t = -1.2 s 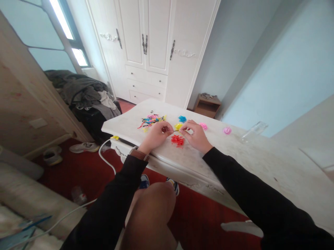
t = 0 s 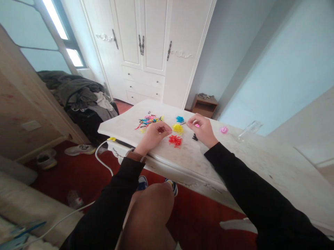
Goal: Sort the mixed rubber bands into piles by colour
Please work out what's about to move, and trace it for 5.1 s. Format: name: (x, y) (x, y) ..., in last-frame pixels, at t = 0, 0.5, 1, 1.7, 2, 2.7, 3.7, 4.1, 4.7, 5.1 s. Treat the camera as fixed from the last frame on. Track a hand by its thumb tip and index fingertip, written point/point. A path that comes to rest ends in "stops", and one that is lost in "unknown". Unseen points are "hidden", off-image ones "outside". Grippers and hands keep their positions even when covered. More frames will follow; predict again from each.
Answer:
black rubber band: (183, 124) (200, 131) hidden hidden hidden hidden hidden hidden hidden hidden
pink rubber band: hidden hidden hidden (173, 132) (174, 132) (174, 132) (175, 133) (194, 121) (174, 131) (179, 129)
right hand: (188, 124)/(189, 126) (201, 132)/(202, 132) (191, 129)/(191, 131) (177, 134)/(176, 137) (181, 131)/(180, 134) (178, 135)/(178, 136) (178, 134)/(179, 136) (195, 121)/(195, 123) (179, 133)/(179, 133) (182, 130)/(182, 133)

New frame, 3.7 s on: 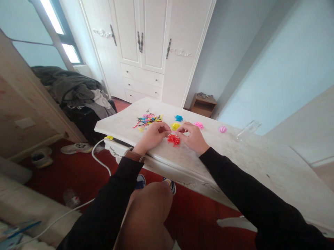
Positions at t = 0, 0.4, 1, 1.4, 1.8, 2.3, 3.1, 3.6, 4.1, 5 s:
pink rubber band: (173, 132) (193, 119) (173, 130) (178, 128) (176, 129) (203, 122) hidden hidden hidden hidden
left hand: (171, 133)/(170, 134) (168, 132)/(167, 133) (169, 132)/(168, 133) (169, 133)/(168, 134) (169, 132)/(168, 133) (170, 132)/(169, 134) (147, 116)/(148, 116) (151, 122)/(153, 122) (149, 120)/(149, 118) (148, 118)/(150, 116)
right hand: (177, 133)/(178, 135) (193, 120)/(194, 122) (178, 132)/(178, 132) (180, 129)/(181, 132) (181, 128)/(181, 131) (204, 122)/(205, 123) (202, 121)/(201, 121) (201, 122)/(200, 121) stops

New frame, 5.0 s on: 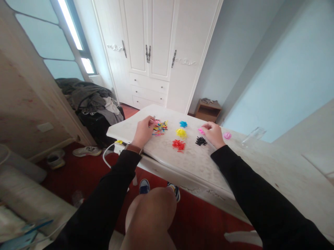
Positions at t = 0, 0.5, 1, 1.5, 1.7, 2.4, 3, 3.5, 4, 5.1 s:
left hand: (155, 124)/(156, 123) (159, 130)/(162, 126) (157, 128)/(161, 125) (157, 132)/(162, 128) (157, 130)/(161, 127) (157, 128)/(161, 125) (158, 127)/(161, 127) (158, 127)/(162, 124) (158, 128)/(160, 124) (154, 128)/(157, 123)

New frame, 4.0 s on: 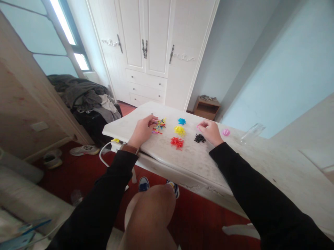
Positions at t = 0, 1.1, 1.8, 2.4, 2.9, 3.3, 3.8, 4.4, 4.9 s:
small bunch of mixed rubber bands: (154, 124) (150, 122) (169, 128) (169, 130) (169, 131) (169, 131) (170, 132) (170, 132) (167, 131)
left hand: (156, 125)/(158, 122) (152, 125)/(155, 121) (176, 132)/(174, 125) (176, 133)/(174, 127) (171, 130)/(175, 129) (167, 130)/(173, 134) (177, 132)/(176, 134) (179, 134)/(177, 134) (173, 133)/(173, 134)
right hand: (200, 127)/(199, 128) (199, 127)/(198, 128) (179, 135)/(180, 136) (180, 135)/(181, 137) (184, 133)/(182, 135) (184, 132)/(183, 135) (183, 132)/(182, 135) (183, 133)/(182, 135) (192, 126)/(191, 128)

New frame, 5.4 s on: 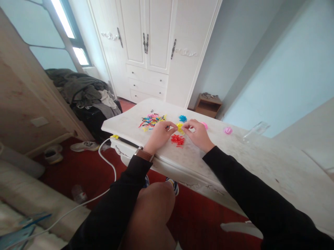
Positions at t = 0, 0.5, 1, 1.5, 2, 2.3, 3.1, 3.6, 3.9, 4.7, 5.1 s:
blue rubber band: hidden hidden hidden hidden hidden (179, 128) (180, 127) (195, 117) (180, 127) (190, 121) (188, 120)
left hand: (178, 128)/(177, 130) (174, 130)/(174, 131) (172, 130)/(175, 126) (170, 136)/(177, 126) (176, 139)/(182, 128) (177, 133)/(179, 131) (177, 130)/(177, 130) (175, 130)/(173, 132) (176, 130)/(174, 133) (174, 129)/(173, 131) (173, 130)/(175, 125)
right hand: (183, 129)/(182, 131) (190, 124)/(190, 126) (184, 127)/(184, 129) (185, 126)/(185, 127) (177, 132)/(175, 135) (181, 129)/(181, 132) (184, 127)/(184, 130) (201, 115)/(201, 118) (184, 126)/(184, 128) (194, 119)/(194, 121) (191, 120)/(191, 121)

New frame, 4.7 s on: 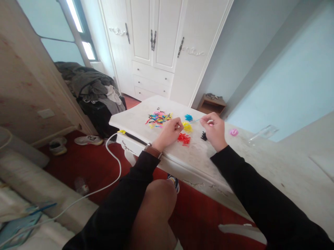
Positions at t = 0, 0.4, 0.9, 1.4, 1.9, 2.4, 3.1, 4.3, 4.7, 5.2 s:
blue rubber band: (197, 120) (195, 119) (192, 112) hidden hidden hidden hidden hidden hidden hidden
left hand: (181, 128)/(180, 130) (179, 129)/(182, 123) (177, 125)/(182, 119) (179, 126)/(181, 112) (180, 128)/(183, 115) (181, 130)/(186, 117) (182, 128)/(183, 126) (182, 124)/(182, 125) (181, 124)/(180, 126) (181, 124)/(180, 127)
right hand: (202, 119)/(202, 121) (198, 120)/(198, 121) (193, 114)/(193, 115) (186, 122)/(185, 124) (182, 126)/(181, 128) (182, 127)/(182, 130) (188, 124)/(187, 127) stops

